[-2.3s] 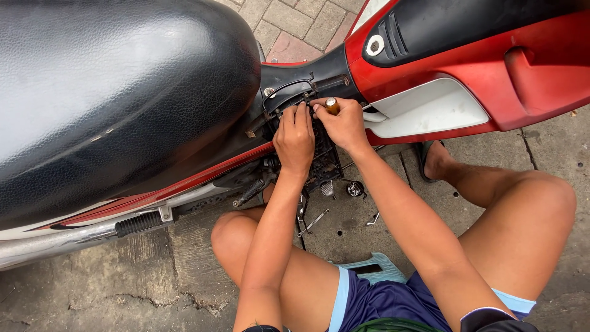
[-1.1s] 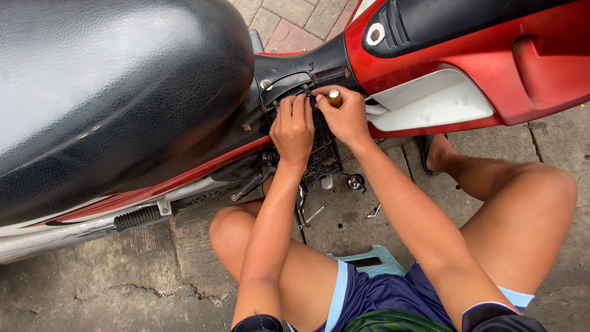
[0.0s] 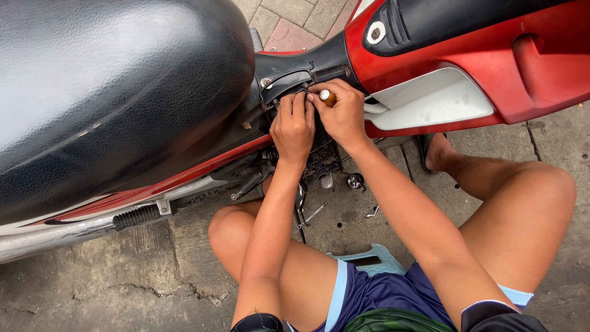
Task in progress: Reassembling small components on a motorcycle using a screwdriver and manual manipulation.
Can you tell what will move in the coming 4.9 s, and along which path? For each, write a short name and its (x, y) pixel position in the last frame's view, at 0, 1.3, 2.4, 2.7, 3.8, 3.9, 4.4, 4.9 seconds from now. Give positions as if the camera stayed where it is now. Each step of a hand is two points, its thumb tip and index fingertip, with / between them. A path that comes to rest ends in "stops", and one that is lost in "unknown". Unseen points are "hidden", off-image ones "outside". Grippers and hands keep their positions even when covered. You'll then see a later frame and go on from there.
amber-handled screwdriver: (328, 99) (311, 98) (332, 105) (328, 102) (325, 88) (323, 89) (319, 95) (319, 96)
left hand: (305, 96)/(303, 93) (294, 112)/(296, 98) (309, 91)/(301, 93) (308, 91)/(301, 92) (303, 93)/(301, 95) stops

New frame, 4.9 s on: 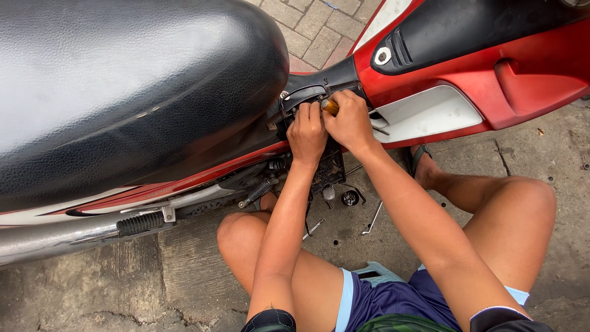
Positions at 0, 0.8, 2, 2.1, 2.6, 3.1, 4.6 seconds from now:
amber-handled screwdriver: (331, 108) (334, 110) (405, 176) (405, 175) (417, 167) (414, 168) (397, 156)
black motorcycle carrier rack: (325, 145) (325, 145) (334, 139) (336, 140) stops
left hand: (319, 108)/(317, 105) (312, 117)/(314, 104) (323, 114)/(325, 110) (327, 112)/(328, 108) (339, 107)/(329, 107) (337, 103)/(331, 104) (333, 107)/(329, 108)
right hand: (327, 108)/(329, 103) (329, 107)/(330, 101) (391, 180)/(387, 176) (394, 178)/(391, 177) (403, 167)/(401, 174) (402, 168)/(400, 174) (381, 152)/(382, 148)

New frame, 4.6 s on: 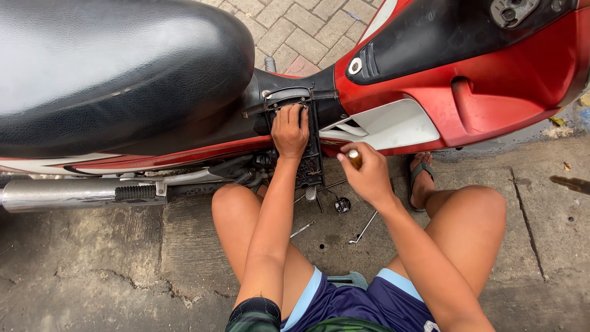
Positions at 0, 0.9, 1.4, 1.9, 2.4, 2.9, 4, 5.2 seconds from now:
amber-handled screwdriver: (356, 160) (314, 108) (314, 108) (313, 108) (310, 109) (311, 108) (308, 107) (349, 129)
left hand: (305, 107)/(300, 108) (300, 105)/(298, 106) (298, 109)/(297, 106) (291, 116)/(291, 99) (290, 115)/(288, 98) (293, 116)/(289, 100) (293, 117)/(290, 100) (295, 116)/(296, 103)
right hand: (341, 154)/(343, 150) (308, 107)/(310, 103) (308, 107)/(311, 103) (311, 108)/(315, 105) (306, 109)/(312, 106) (310, 110)/(313, 110) (308, 113)/(314, 108) (328, 119)/(335, 121)

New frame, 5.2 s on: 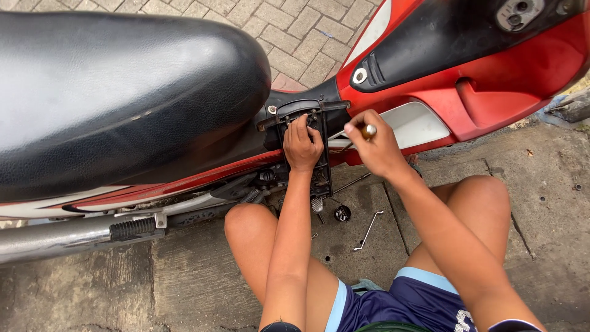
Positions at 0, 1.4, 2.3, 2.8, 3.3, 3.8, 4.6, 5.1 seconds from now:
amber-handled screwdriver: (369, 133) (362, 144) (355, 139) (353, 139) (352, 138) (351, 143) (348, 139) (347, 140)
left hand: (305, 128)/(307, 114) (311, 122)/(309, 116) (314, 122)/(311, 117) stops
right hand: (348, 125)/(352, 127) (363, 149)/(371, 144) (365, 152)/(371, 134) (354, 142)/(361, 120) (354, 144)/(356, 124) (359, 155)/(349, 130) (363, 148)/(365, 150) (364, 163)/(361, 145)

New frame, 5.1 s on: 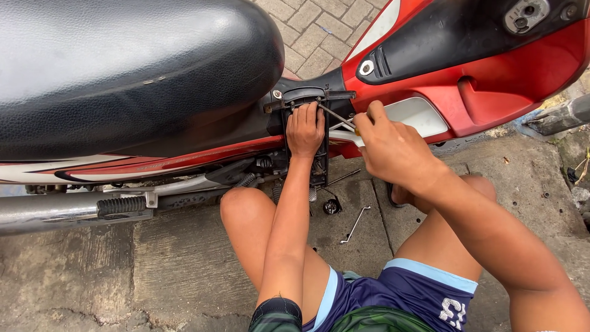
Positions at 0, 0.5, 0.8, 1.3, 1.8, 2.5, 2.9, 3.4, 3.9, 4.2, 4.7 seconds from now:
amber-handled screwdriver: (352, 126) (357, 120) (361, 119) (359, 118) (353, 117) (358, 115) (369, 118) (382, 122) (366, 115) stops
right hand: (366, 150)/(366, 131) (368, 124)/(377, 132) (368, 143)/(374, 119) (372, 133)/(378, 132) (375, 130)/(372, 130) (377, 125)/(375, 124) (376, 126)/(382, 129) (395, 132)/(392, 122) (380, 123)/(376, 119) (383, 124)/(374, 118) (376, 118)/(374, 118)

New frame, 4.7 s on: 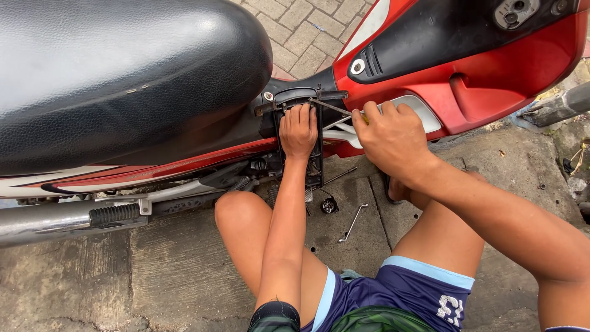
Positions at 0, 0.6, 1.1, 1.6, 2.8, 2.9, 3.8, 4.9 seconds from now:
amber-handled screwdriver: (353, 114) (331, 113) (334, 106) (330, 110) (338, 114) (335, 111) (334, 109) (345, 105)
left hand: (314, 106)/(307, 106) (313, 106)/(308, 107) (314, 106)/(309, 105) (313, 106)/(308, 106) (313, 106)/(308, 105) (314, 106)/(308, 105) (310, 134)/(308, 108) (301, 132)/(305, 119)
right hand: (366, 119)/(363, 119) (341, 125)/(347, 121) (357, 109)/(358, 107) (346, 123)/(350, 119) (359, 129)/(357, 128) (352, 126)/(353, 124) (350, 122)/(348, 121) (355, 115)/(361, 104)

